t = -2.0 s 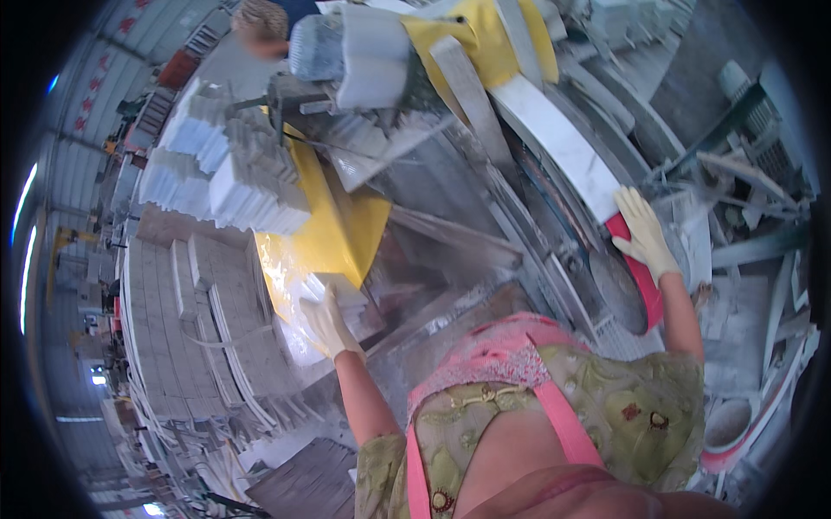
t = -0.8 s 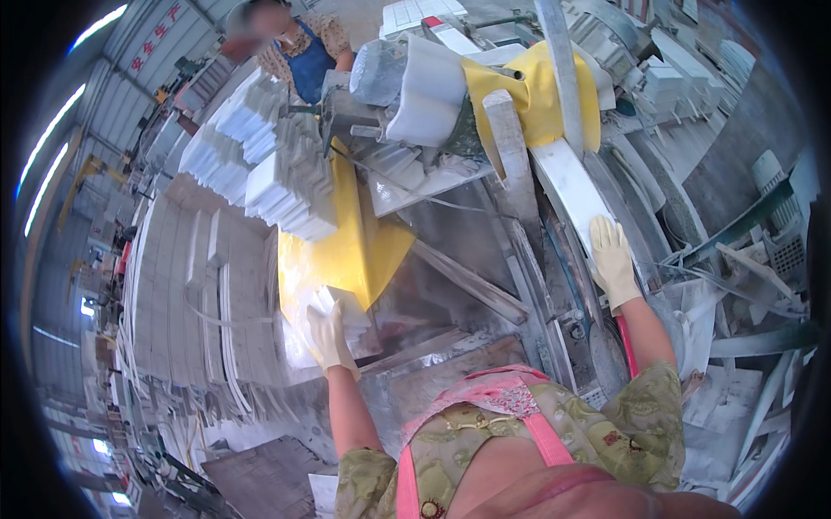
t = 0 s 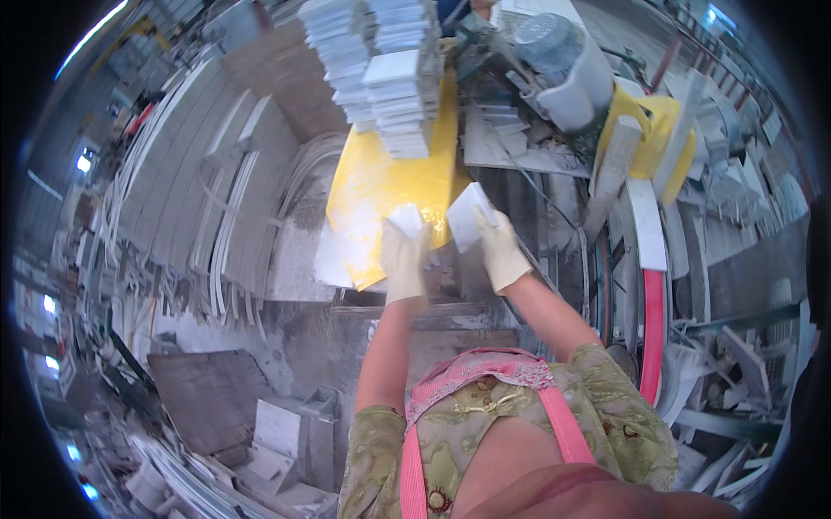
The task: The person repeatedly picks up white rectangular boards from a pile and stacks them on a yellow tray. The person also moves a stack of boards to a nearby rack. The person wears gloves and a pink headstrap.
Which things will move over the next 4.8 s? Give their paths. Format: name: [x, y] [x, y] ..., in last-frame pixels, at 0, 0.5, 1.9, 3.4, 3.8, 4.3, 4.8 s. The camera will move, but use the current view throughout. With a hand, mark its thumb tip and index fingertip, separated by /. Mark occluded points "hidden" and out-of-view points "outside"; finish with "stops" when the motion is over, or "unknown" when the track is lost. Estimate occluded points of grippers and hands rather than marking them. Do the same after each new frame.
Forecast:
stack of white tiles: [406, 227] [411, 227] [390, 233] [393, 234] [389, 233] [394, 234] [404, 227]
white marble tiles: [470, 215] [425, 230] hidden hidden hidden hidden hidden
white marble tiles: [651, 243] [651, 243] [647, 259] [652, 299] [659, 287] [652, 272] [620, 237]
left hand: [426, 225]/[385, 221] [437, 226]/[377, 218] [402, 230]/[344, 221] [400, 224]/[359, 217] [396, 221]/[346, 216] [402, 222]/[348, 216] [422, 224]/[366, 218]
right hand: [478, 212]/[471, 216] [438, 230]/[423, 230] [618, 233]/[635, 215] [634, 335]/[650, 298] [651, 310]/[659, 290] [636, 289]/[649, 258] [621, 228]/[624, 227]

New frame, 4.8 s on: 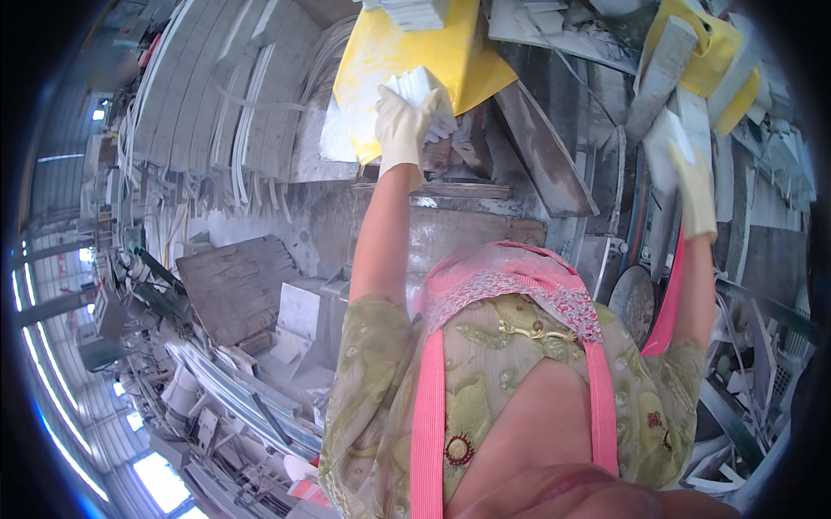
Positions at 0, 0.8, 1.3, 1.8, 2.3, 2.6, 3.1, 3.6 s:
stack of white tiles: [421, 100] [421, 92] [427, 94] [408, 111] [374, 3] outside outside outside
white marble tiles: [666, 148] [441, 102] hidden hidden hidden hidden hidden hidden
left hand: [439, 96]/[379, 92] [446, 93]/[405, 96] [446, 98]/[381, 98] [394, 109]/[376, 115] [355, 10]/outside outside outside outside
right hand: [669, 140]/[673, 141] [422, 130]/[441, 80] [451, 107]/[445, 89] [422, 103]/[416, 100] outside outside outside outside

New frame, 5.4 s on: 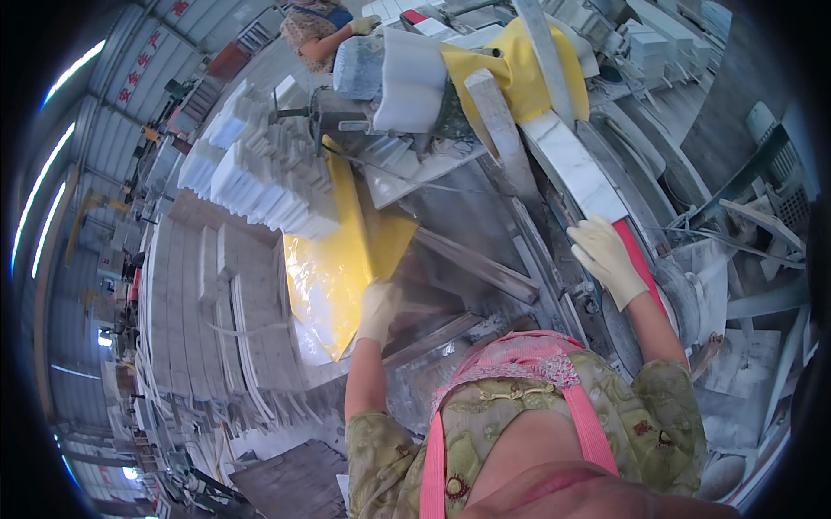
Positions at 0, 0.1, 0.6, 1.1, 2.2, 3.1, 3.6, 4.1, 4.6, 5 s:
white marble tiles: [601, 204] [601, 204] [601, 204] [601, 204] [601, 204] [601, 204] [601, 204] [607, 220] [618, 252] [621, 253]
left hand: [398, 287]/[395, 288] [398, 289]/[394, 291] [406, 291]/[401, 295] [408, 298]/[399, 306] [449, 242]/[439, 244] [430, 249]/[420, 251] [414, 275]/[405, 279] [432, 265]/[423, 270] [422, 278]/[413, 285] [402, 292]/[395, 294]
right hand: [581, 246]/[581, 235] [579, 259]/[583, 254] [571, 268]/[574, 268] [559, 279]/[574, 281] [558, 259]/[562, 261] [561, 261]/[563, 261] [558, 241]/[555, 223] [572, 234]/[588, 207] [606, 278]/[609, 241] [614, 273]/[619, 236]

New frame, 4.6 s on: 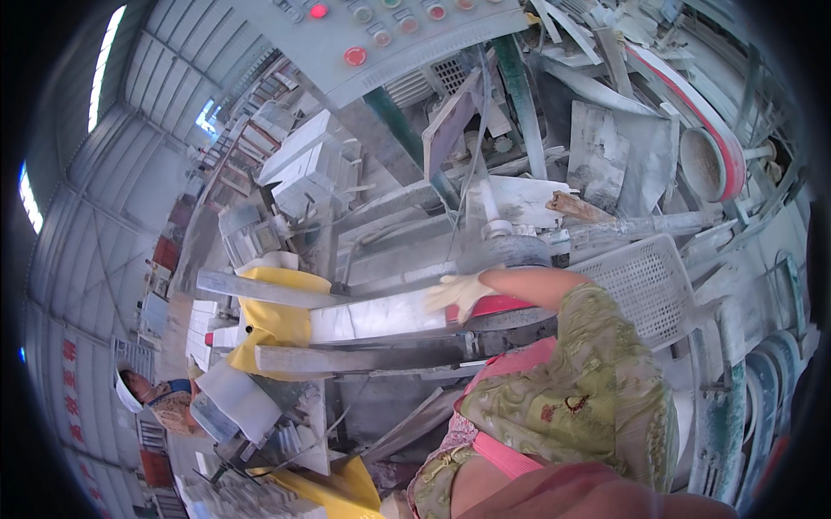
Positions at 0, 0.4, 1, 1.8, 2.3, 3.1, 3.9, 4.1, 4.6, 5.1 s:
white marble tiles: [438, 306] [438, 305] [419, 304] [379, 310] outside outside outside outside outside outside
white marble tiles: hidden hidden hidden [304, 431] [304, 431] [366, 345] [351, 340] [343, 345] [326, 449] outside
left hand: [402, 473]/[404, 482] [405, 492]/[405, 498] [408, 492]/[410, 497] [405, 483]/[403, 485] outside outside outside outside outside outside
right hand: [455, 326]/[424, 314] [452, 318]/[420, 305] [429, 311]/[401, 306] [372, 331]/[376, 315] outside [416, 304]/[388, 297] [385, 299]/[356, 306] [380, 304]/[349, 310] [326, 384]/[329, 382] outside

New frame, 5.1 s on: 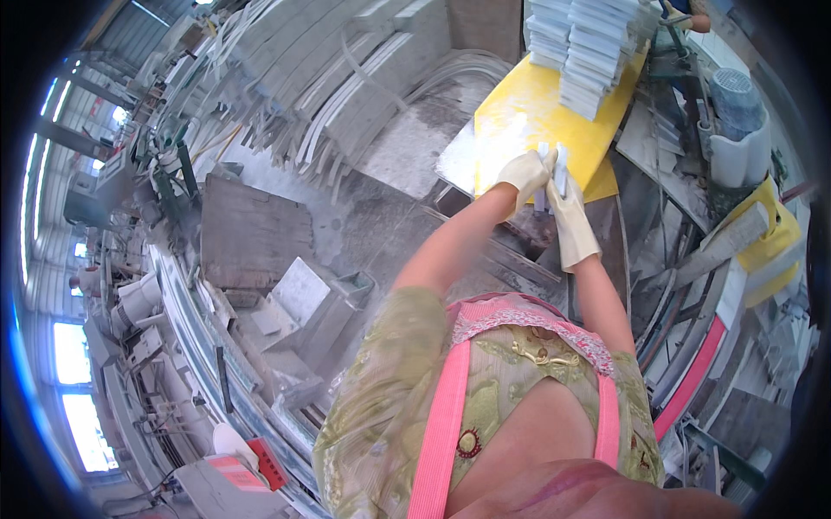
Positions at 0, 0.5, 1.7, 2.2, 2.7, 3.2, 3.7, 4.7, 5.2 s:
white marble tiles: [541, 161] [530, 167] [514, 166] [523, 165] [526, 168] [527, 167] [533, 167] [553, 156] [549, 154]
white marble tiles: [728, 305] [728, 305] [712, 341] [693, 368] [709, 348] [702, 346] [721, 332] hidden hidden
left hand: [555, 162]/[538, 166] [551, 167]/[524, 151] [525, 161]/[503, 138] [536, 159]/[519, 142] [540, 161]/[522, 143] [540, 164]/[519, 144] [547, 168]/[520, 158] [567, 176]/[545, 158] [570, 172]/[543, 155]
right hand: [541, 176]/[547, 163] [620, 238]/[621, 227] [704, 304]/[722, 302] [665, 392]/[694, 369] [693, 366]/[712, 355] [681, 360]/[711, 337] [710, 329]/[716, 327] [588, 192]/[587, 174] [675, 248]/[687, 243]

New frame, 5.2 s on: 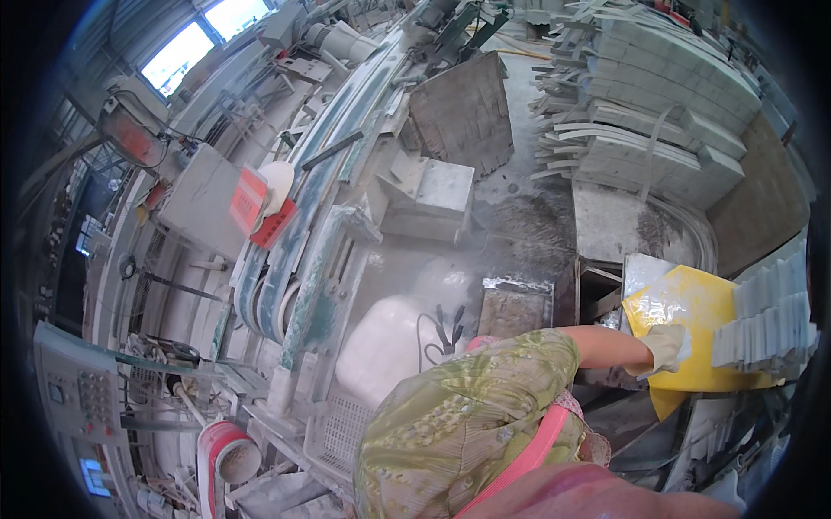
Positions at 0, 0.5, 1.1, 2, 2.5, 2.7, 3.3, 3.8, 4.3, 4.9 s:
left hand: [668, 369]/[672, 339] [647, 365]/[665, 351] [667, 351]/[666, 321] [672, 358]/[673, 325] [672, 357]/[672, 331] [671, 358]/[671, 332] [672, 360]/[671, 331] [673, 365]/[672, 336] [673, 363]/[673, 334] [666, 362]/[669, 330]
right hand: [631, 494]/[637, 503] outside outside outside outside outside outside outside outside outside

